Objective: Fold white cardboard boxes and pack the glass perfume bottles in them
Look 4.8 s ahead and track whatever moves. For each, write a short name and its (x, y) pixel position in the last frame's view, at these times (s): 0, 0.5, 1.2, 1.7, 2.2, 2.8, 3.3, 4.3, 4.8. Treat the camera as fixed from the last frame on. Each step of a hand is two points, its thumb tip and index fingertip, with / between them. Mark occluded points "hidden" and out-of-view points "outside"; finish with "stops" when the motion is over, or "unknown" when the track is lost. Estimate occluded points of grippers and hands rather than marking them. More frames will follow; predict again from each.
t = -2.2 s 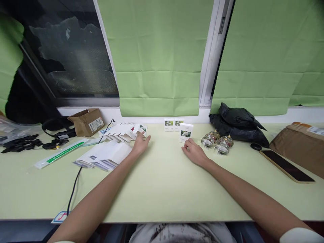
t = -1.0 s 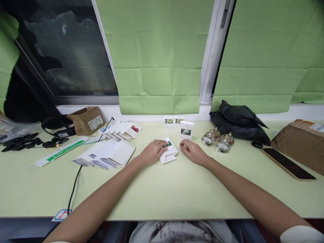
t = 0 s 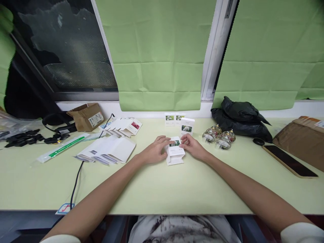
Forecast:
left hand: (165, 153)/(176, 143) (168, 153)/(175, 141) (165, 151)/(170, 150) (166, 142)/(168, 144) (162, 147)/(171, 144) (170, 153)/(175, 143) (167, 152)/(175, 144) (166, 151)/(175, 144) (173, 153)/(175, 142)
right hand: (180, 145)/(181, 140) (180, 145)/(181, 141) (174, 155)/(172, 148) (180, 144)/(177, 141) (178, 160)/(175, 142) (181, 150)/(176, 140) (182, 151)/(173, 142) (181, 151)/(174, 143) (179, 152)/(175, 142)

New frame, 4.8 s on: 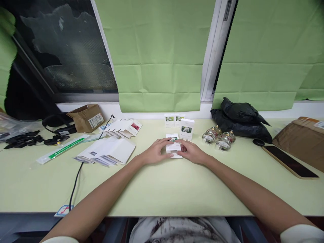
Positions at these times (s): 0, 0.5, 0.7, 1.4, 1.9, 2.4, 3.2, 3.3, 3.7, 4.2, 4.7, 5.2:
left hand: (173, 154)/(175, 143) (171, 149)/(174, 142) (171, 149)/(175, 142) (172, 151)/(174, 141) (169, 148)/(174, 142) (172, 150)/(175, 141) (170, 148)/(174, 141) (170, 148)/(174, 141) (172, 151)/(173, 139) (170, 150)/(168, 135) (170, 153)/(166, 134) (169, 159)/(166, 134)
right hand: (179, 152)/(175, 142) (178, 152)/(174, 142) (177, 151)/(175, 142) (176, 151)/(175, 142) (175, 150)/(175, 140) (176, 149)/(174, 143) (176, 149)/(173, 145) (176, 149)/(174, 145) (175, 149)/(174, 143) (176, 150)/(175, 136) stops

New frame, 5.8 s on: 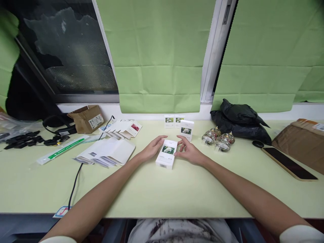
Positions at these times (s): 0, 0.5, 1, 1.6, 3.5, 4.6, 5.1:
white carton with green flower picture: (167, 153) (166, 154) (166, 155) (165, 156) (173, 151) (174, 145) (173, 146)
right hand: (175, 155)/(177, 137) (175, 150)/(177, 142) (177, 146)/(177, 148) (177, 153)/(178, 152) (181, 144)/(179, 144) (185, 138)/(180, 141) (182, 142)/(179, 141)

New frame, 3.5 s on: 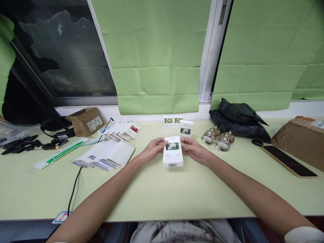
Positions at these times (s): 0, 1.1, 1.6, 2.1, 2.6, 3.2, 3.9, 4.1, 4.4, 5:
left hand: (168, 141)/(168, 144) (166, 144)/(170, 142) (165, 141)/(168, 142) (168, 143)/(169, 143) (171, 145)/(171, 146) (171, 145)/(172, 146) (171, 146)/(173, 147) (171, 146)/(173, 146) (170, 144)/(172, 145) (171, 149)/(171, 142)
right hand: (180, 144)/(179, 144) (185, 139)/(180, 141) (181, 142)/(178, 141) (181, 143)/(178, 142) (178, 144)/(177, 146) (178, 144)/(176, 146) (178, 144)/(178, 149) (178, 145)/(178, 149) (178, 145)/(176, 145) (180, 143)/(177, 143)

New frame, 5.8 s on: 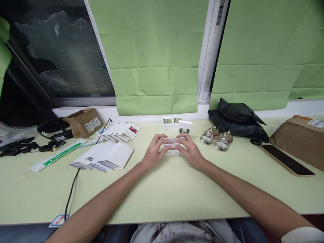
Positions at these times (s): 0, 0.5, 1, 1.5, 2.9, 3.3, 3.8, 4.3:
left hand: (169, 147)/(169, 145) (169, 147)/(165, 137) (168, 146)/(167, 138) (169, 149)/(167, 136) (171, 154)/(168, 145) stops
right hand: (177, 146)/(175, 146) (178, 146)/(175, 145) (177, 146)/(175, 139) (178, 149)/(177, 136) (175, 150)/(179, 134) (174, 155)/(177, 136) (176, 152)/(175, 146) (176, 152)/(174, 147)

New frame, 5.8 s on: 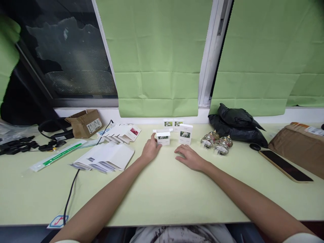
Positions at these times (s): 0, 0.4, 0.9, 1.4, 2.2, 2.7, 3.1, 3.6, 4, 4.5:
plain white flat cardboard blank: (121, 157) (121, 157) (119, 156) (151, 167) (170, 167) (171, 166) (173, 163) (174, 160) (177, 155) (176, 151)
left hand: (160, 145)/(156, 133) (155, 145)/(155, 139) (135, 152)/(138, 148) (159, 155)/(158, 155) (172, 156)/(171, 152) (171, 154)/(168, 148) (172, 153)/(167, 146) (171, 149)/(168, 144) (171, 147)/(165, 141) (171, 148)/(170, 147)
right hand: (177, 158)/(175, 154) (177, 158)/(175, 155) (177, 158)/(174, 155) (177, 158)/(174, 155) (178, 154)/(176, 153) (177, 154)/(175, 150) (178, 152)/(175, 148) (179, 149)/(177, 145) (178, 149)/(177, 147) (180, 146)/(178, 144)

